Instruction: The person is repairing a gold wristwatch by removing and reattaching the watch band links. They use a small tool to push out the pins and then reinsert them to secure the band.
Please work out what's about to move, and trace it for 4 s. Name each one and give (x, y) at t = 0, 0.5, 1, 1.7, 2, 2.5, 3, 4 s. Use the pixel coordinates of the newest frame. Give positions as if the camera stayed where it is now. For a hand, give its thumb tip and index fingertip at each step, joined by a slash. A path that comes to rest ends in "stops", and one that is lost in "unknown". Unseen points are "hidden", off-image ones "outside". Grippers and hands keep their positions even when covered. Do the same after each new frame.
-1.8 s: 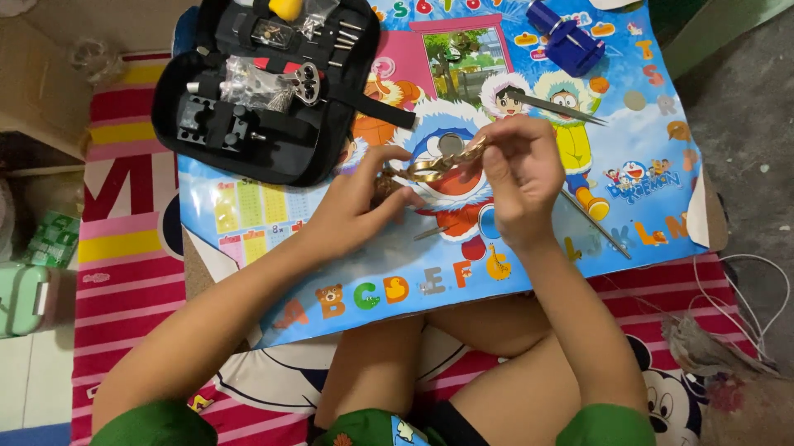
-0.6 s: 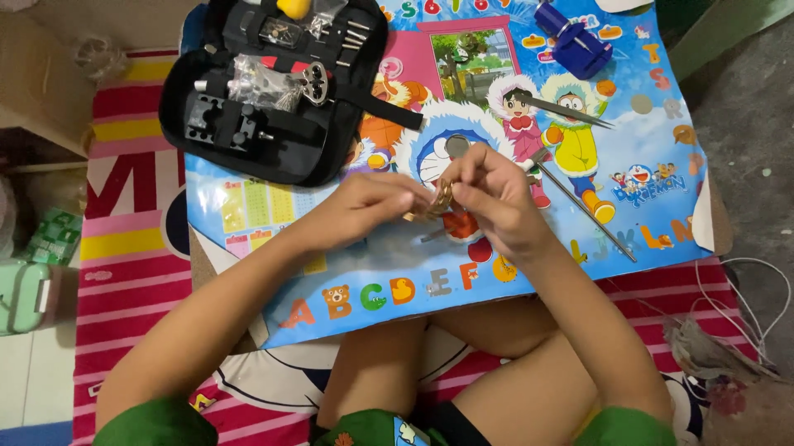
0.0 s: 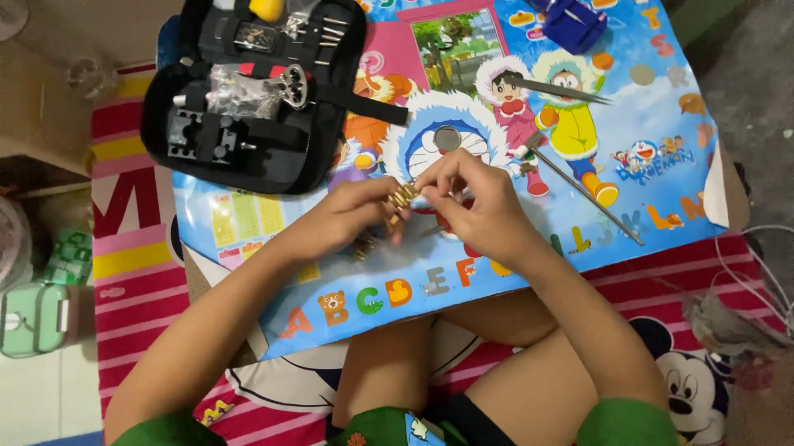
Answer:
gold wristwatch with metal link band: (396, 206) (397, 195) (395, 196) (383, 206) (370, 192) stops
left hand: (394, 208)/(410, 218) (394, 192)/(406, 204) (389, 199)/(405, 206) (388, 212)/(398, 218) (382, 194)/(377, 191) (379, 193)/(384, 182) (383, 195)/(388, 188) (388, 197)/(383, 200)
right hand: (425, 191)/(445, 200) (536, 179)/(542, 171) (530, 171)/(531, 163) (427, 199)/(415, 204) (390, 183)/(381, 173) (404, 179)/(391, 179) (402, 181)/(389, 184) (398, 177)/(389, 184)

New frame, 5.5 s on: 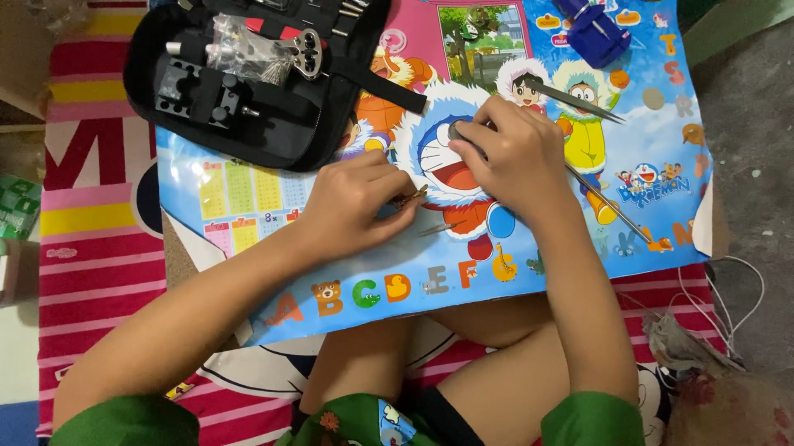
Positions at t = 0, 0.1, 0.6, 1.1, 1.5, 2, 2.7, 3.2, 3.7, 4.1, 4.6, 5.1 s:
right hand: (453, 138)/(462, 131) (454, 138)/(463, 131) (478, 126)/(479, 123) (478, 118)/(474, 125) (485, 104)/(490, 111) (489, 108)/(489, 101) (442, 171)/(429, 171) (428, 187)/(414, 187) (424, 181)/(414, 181) (421, 181)/(412, 180) (424, 182)/(414, 182) (418, 176)/(409, 170)

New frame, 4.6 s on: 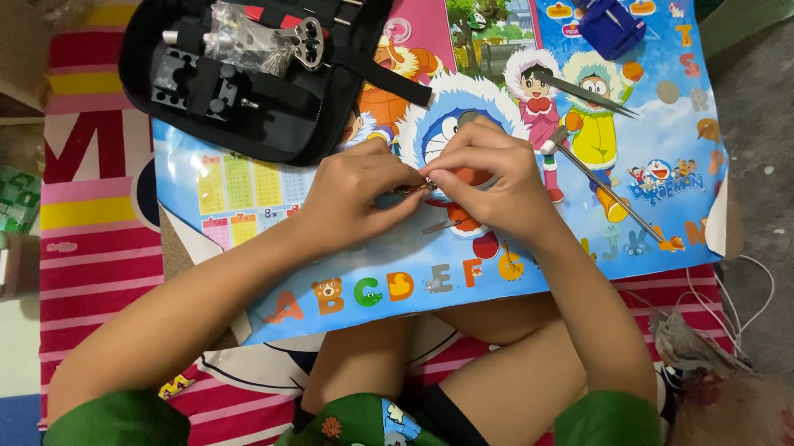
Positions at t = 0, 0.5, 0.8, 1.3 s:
gold wristwatch with metal link band: (414, 187) (403, 186) stops
right hand: (432, 173)/(422, 173) (427, 167)/(417, 161) (426, 168)/(417, 160) (435, 166)/(408, 158)

